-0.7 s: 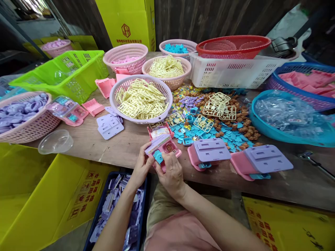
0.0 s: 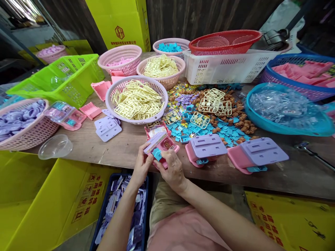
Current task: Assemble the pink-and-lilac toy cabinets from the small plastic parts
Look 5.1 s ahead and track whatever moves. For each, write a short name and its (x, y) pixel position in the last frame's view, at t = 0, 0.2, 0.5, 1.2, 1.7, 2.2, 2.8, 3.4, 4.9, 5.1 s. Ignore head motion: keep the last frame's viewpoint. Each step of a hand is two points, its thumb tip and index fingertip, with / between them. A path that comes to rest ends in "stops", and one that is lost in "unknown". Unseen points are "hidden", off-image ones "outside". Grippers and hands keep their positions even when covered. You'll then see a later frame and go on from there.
pink-and-lilac toy cabinet: (258, 155) (258, 155) (258, 155) (258, 155) (258, 155) (258, 155) (258, 155) (258, 155) (271, 154) (266, 154)
left hand: (152, 154)/(151, 144) (151, 153)/(150, 143) (156, 156)/(150, 143) (163, 158)/(153, 144) (158, 165)/(154, 150) (184, 163)/(191, 143) (184, 103)/(188, 100) (189, 105)/(190, 102) (259, 170)/(268, 150) (262, 164)/(262, 146)
right hand: (156, 160)/(157, 155) (157, 159)/(157, 158) (157, 158)/(157, 157) (162, 149)/(167, 132) (167, 161)/(172, 138) (206, 153)/(199, 148) (205, 112)/(200, 111) (192, 100)/(191, 99) (282, 165)/(276, 165) (280, 169)/(277, 170)

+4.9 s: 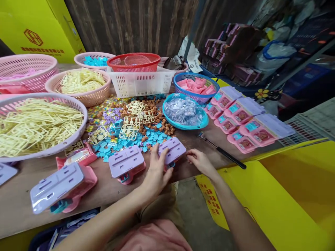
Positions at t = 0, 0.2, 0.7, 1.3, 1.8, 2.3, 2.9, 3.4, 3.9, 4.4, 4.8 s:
pink-and-lilac toy cabinet: (172, 152) (171, 152) (171, 152) (170, 151) (170, 151) (171, 150) (171, 149) (186, 145) (185, 148) stops
tiny lilac plastic knob: hidden hidden (188, 159) (188, 157) (189, 154) (172, 159) hidden hidden hidden hidden hidden
left hand: (168, 167)/(169, 149) (171, 161)/(169, 146) (165, 151)/(162, 141) (162, 147)/(159, 141) (162, 146)/(160, 140) (163, 146)/(160, 140) (164, 147)/(161, 141) (188, 154)/(183, 142) (128, 172)/(122, 156) (119, 160)/(119, 151) (116, 158)/(119, 152)
right hand: (188, 155)/(186, 156) (188, 158)/(187, 159) (189, 157)/(186, 160) (189, 156)/(187, 158) (190, 154)/(189, 159) (174, 157)/(174, 163) (172, 159)/(172, 167) (189, 161)/(190, 167) (149, 143)/(148, 144) (147, 139)/(147, 143) (130, 169)/(130, 175)

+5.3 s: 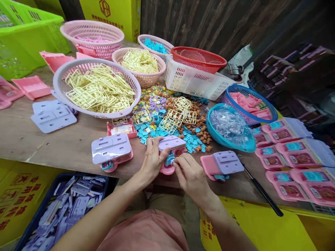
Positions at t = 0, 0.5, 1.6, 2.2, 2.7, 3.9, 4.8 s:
pink-and-lilac toy cabinet: (112, 151) (112, 151) (118, 146) (125, 149) (123, 149) (125, 148) (128, 147)
pink-and-lilac toy cabinet: (172, 151) (175, 152) (173, 164) stops
left hand: (168, 146)/(164, 139) (176, 149)/(169, 139) (111, 152)/(112, 139) (115, 143)/(115, 138) (115, 143)/(114, 138) (119, 142)/(116, 135) (124, 140)/(121, 134)
right hand: (176, 163)/(173, 167) (179, 166)/(175, 169) (178, 136)/(176, 136) (124, 155)/(121, 154) (124, 155)/(126, 155) (129, 153)/(127, 159) (133, 153)/(132, 159)

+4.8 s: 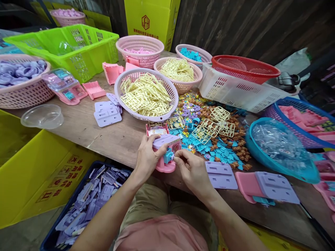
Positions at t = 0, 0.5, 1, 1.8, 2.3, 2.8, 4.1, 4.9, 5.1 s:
pink-and-lilac toy cabinet: (167, 151) (167, 151) (168, 151) (164, 156) (166, 159) hidden (185, 168) stops
pink-and-lilac toy cabinet: (220, 176) (220, 176) (220, 176) (215, 179) (209, 180) outside (333, 164) outside outside
pink-and-lilac toy cabinet: (269, 189) (269, 189) (269, 189) (269, 189) (269, 189) (269, 189) (269, 189) (276, 195) (291, 204)
black-handled hammer: (317, 226) (317, 226) (317, 226) (317, 226) (317, 226) (317, 226) (317, 226) (328, 227) outside
left hand: (166, 143)/(161, 137) (166, 143)/(161, 137) (168, 144)/(163, 136) (162, 160)/(163, 146) (171, 168)/(178, 148) unknown
right hand: (176, 157)/(175, 163) (177, 157)/(173, 161) (177, 157)/(173, 163) (193, 177)/(187, 163) (206, 191)/(202, 160) outside (314, 164)/(323, 162) (295, 193)/(281, 189) (321, 211)/(305, 189)

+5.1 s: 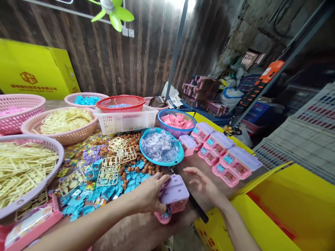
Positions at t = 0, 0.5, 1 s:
pink-and-lilac toy cabinet: (172, 196) (203, 169) (198, 159)
right hand: (188, 183)/(182, 171) (201, 169)/(206, 158) (195, 200)/(195, 167)

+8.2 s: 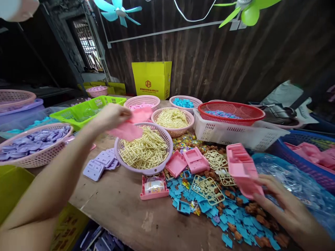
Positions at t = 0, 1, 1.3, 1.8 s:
flat pink plastic panel: (126, 130) (184, 235) outside (179, 247)
pink molded cabinet body: (243, 169) (240, 239) outside outside
left hand: (126, 118)/(128, 120) (179, 245)/(192, 243) outside (161, 235)/(165, 210)
right hand: (252, 193)/(245, 182) outside outside outside

